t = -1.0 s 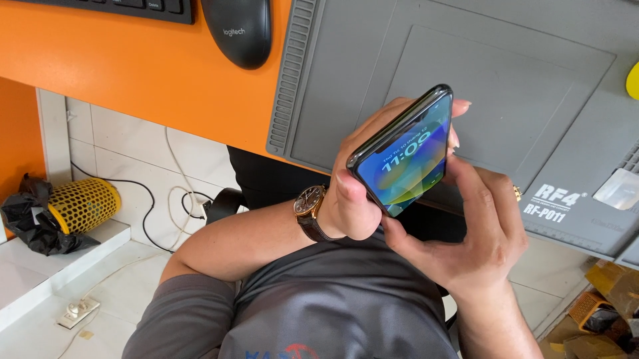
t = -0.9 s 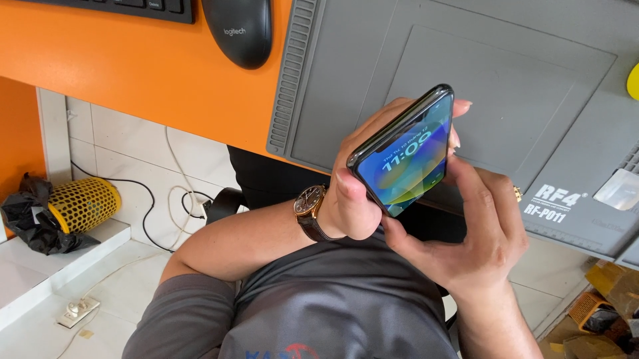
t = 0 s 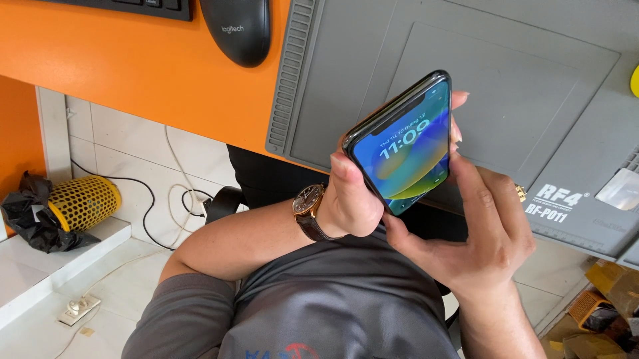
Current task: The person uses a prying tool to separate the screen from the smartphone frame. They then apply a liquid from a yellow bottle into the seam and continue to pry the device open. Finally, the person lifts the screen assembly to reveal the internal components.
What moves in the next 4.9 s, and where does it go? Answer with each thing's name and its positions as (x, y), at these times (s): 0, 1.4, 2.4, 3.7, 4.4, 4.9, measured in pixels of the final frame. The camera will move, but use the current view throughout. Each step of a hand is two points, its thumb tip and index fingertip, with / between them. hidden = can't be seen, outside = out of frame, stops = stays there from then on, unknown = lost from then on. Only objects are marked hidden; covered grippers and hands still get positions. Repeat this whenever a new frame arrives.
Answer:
black smartphone with loose screen: (402, 146) (396, 131) (432, 127) (429, 128) (405, 130) (398, 133)
left hand: (335, 162)/(453, 107) (329, 152)/(440, 102) (351, 134)/(408, 100) (344, 133)/(404, 95) (350, 138)/(424, 105) (366, 153)/(444, 85)
right hand: (394, 200)/(452, 163) (435, 235)/(442, 160) (495, 219)/(477, 226) (492, 216)/(479, 225) (438, 227)/(454, 158) (382, 228)/(454, 149)

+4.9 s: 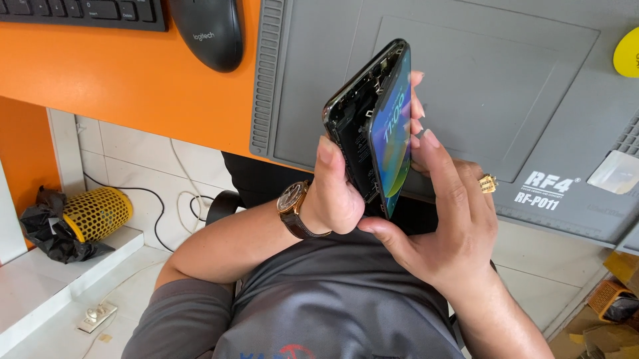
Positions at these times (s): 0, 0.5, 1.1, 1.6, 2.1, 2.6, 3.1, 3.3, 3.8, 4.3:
black smartphone with loose screen: (375, 128) (377, 130) (404, 146) (402, 141) (374, 160) (375, 161) (410, 159) stops
thin metal prying card: (614, 173) (614, 173) (614, 173) (614, 173) (614, 173) (622, 174) outside outside outside outside
yellow squeeze bottle: (628, 53) (628, 53) (628, 53) (628, 53) (628, 53) (628, 53) (628, 53) (628, 53) outside hidden
black Logitech mouse: (207, 27) (207, 27) (207, 27) (207, 27) (207, 27) (207, 27) (207, 27) (207, 27) (213, 13) (214, 18)
left hand: (332, 149)/(416, 78) (328, 150)/(416, 82) (355, 188)/(439, 109) (356, 192)/(427, 87) (378, 234)/(394, 75) (363, 199)/(352, 116) (393, 192)/(392, 114) (391, 199)/(392, 112) (250, 137)/(214, 82) (241, 125)/(225, 88)
right hand: (363, 224)/(430, 141) (363, 223)/(433, 146) (372, 226)/(438, 138) (368, 224)/(468, 114) (393, 226)/(452, 128) (617, 194)/outside outside outside outside unknown

